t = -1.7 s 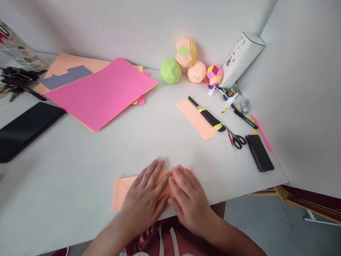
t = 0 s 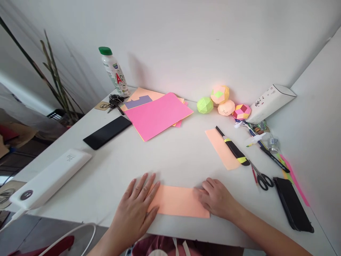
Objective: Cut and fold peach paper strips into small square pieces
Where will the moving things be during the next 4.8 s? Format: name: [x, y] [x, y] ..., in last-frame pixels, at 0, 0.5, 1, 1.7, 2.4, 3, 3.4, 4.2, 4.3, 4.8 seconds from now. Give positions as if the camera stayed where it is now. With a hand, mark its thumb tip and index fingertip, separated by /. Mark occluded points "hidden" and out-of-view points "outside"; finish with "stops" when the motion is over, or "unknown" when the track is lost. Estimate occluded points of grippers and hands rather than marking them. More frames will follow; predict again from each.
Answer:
folded peach paper strip: [173, 201] [175, 201] [177, 201] [181, 223] [192, 196] [191, 196] [190, 197] [191, 195] stops
left hand: [157, 206]/[161, 183] [159, 204]/[164, 183] [168, 212]/[175, 197] [158, 232]/[172, 225] [175, 192]/[181, 186] [171, 192]/[179, 184] [170, 193]/[178, 180] [175, 188]/[178, 180] [174, 187]/[178, 179] [177, 189]/[178, 180]
right hand: [202, 194]/[195, 192] [211, 213]/[204, 201] [204, 204]/[200, 207] [210, 228]/[204, 227] [213, 193]/[212, 199] [191, 191]/[183, 186] [187, 183]/[177, 177] [219, 196]/[208, 190] [225, 200]/[213, 193] [224, 198]/[217, 191]

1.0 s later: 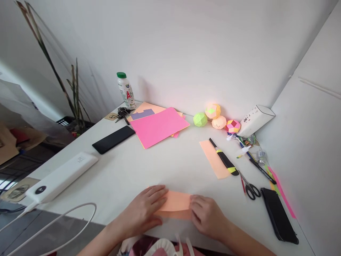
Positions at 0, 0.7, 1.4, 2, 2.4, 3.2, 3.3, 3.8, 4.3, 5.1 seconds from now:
folded peach paper strip: [169, 204] [171, 223] [183, 200] [182, 200] [181, 201] [183, 200] [183, 201] [183, 200] [180, 198] [178, 197]
left hand: [160, 215]/[167, 201] [150, 230]/[163, 225] [168, 195]/[174, 190] [164, 196]/[172, 190] [163, 196]/[171, 186] [168, 192]/[171, 185] [168, 192]/[171, 185] [170, 194]/[172, 185] [170, 197]/[171, 186] [192, 210]/[201, 206]
right hand: [194, 208]/[190, 212] [197, 231]/[193, 230] [203, 199]/[202, 205] [183, 196]/[176, 191] [179, 189]/[171, 183] [209, 203]/[199, 197] [214, 207]/[203, 200] [211, 203]/[206, 196] [173, 210]/[171, 186] [186, 180]/[191, 164]

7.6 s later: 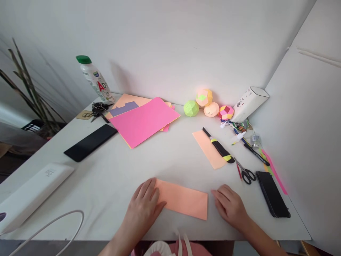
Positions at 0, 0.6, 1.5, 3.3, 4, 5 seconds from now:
folded peach paper strip: [178, 198] [170, 195] [173, 196] [177, 163] [177, 168] [168, 167]
black and yellow utility knife: [218, 146] [218, 146] [218, 146] [218, 146] [218, 146] [212, 162]
left hand: [162, 196]/[159, 192] [145, 193]/[156, 185] [144, 195]/[157, 181] [171, 163]/[170, 171] [177, 188]/[185, 174] [172, 169]/[177, 161]
right hand: [215, 197]/[208, 194] [184, 203]/[176, 196] [169, 203]/[159, 204] [199, 164]/[195, 161] [187, 175]/[187, 177] [221, 157]/[211, 155]

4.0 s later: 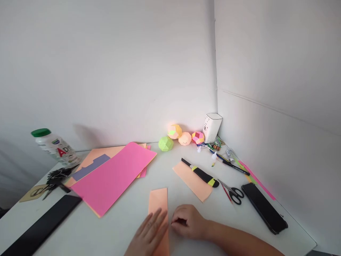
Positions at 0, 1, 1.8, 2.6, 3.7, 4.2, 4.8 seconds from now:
folded peach paper strip: [159, 219] [148, 223] [150, 218] stops
black and yellow utility knife: [201, 174] [194, 195] [193, 210] outside outside stops
left hand: [165, 249]/[170, 223] [154, 223]/[159, 208] outside/[168, 223] [156, 236]/[166, 222] [157, 234]/[164, 224] stops
right hand: [173, 223]/[174, 225] [199, 186]/[191, 186] [193, 219]/[190, 216] outside/[195, 250] stops

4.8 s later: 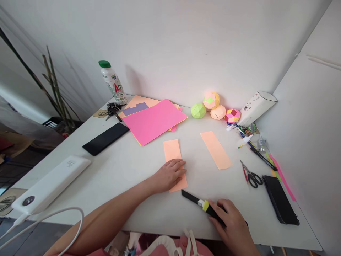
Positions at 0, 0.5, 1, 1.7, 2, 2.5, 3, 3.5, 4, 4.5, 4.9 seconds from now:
black and yellow utility knife: [209, 210] [208, 210] [205, 211] [204, 204] [201, 196] [198, 185] [197, 185] [197, 184] [193, 174] [191, 164] [190, 161]
left hand: [180, 175]/[186, 173] [182, 177]/[183, 173] [186, 179]/[185, 162] [187, 180]/[186, 162] [187, 180]/[185, 162] [187, 181]/[186, 161] [182, 169]/[178, 160] [182, 172]/[180, 150] stops
right hand: [214, 213]/[208, 200] [212, 216]/[208, 201] [208, 215]/[205, 203] [207, 206]/[203, 195] [203, 199]/[200, 188] [199, 190]/[196, 178] [199, 190]/[196, 179] [198, 188]/[196, 177] [194, 177]/[193, 169] [190, 166]/[190, 162] [189, 163]/[190, 161]

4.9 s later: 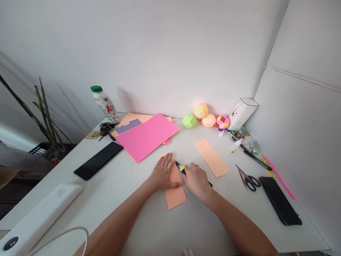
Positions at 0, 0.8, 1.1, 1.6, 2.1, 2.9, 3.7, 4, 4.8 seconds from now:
folded peach paper strip: [172, 180] [172, 180] [172, 180] [173, 179] [173, 182] [172, 194] [175, 185] [177, 180] [168, 182]
peach paper strip: hidden hidden hidden hidden hidden [182, 184] [215, 156] stops
black and yellow utility knife: [186, 171] [186, 169] [185, 167] [189, 162] [201, 169] [202, 174] [202, 174] [201, 172] [209, 167]
left hand: [179, 184]/[175, 161] [179, 185]/[175, 163] [179, 184]/[175, 164] [178, 175]/[174, 161] [170, 165]/[165, 157] [164, 157]/[163, 162] [176, 180]/[181, 175] [174, 176]/[176, 170] [177, 176]/[177, 167]
right hand: [185, 174]/[186, 171] [184, 172]/[185, 169] [183, 170]/[184, 167] [187, 165]/[187, 159] [201, 172]/[199, 165] [200, 180]/[198, 175] [222, 163]/[218, 165] [203, 173]/[202, 169] [209, 171]/[205, 164]

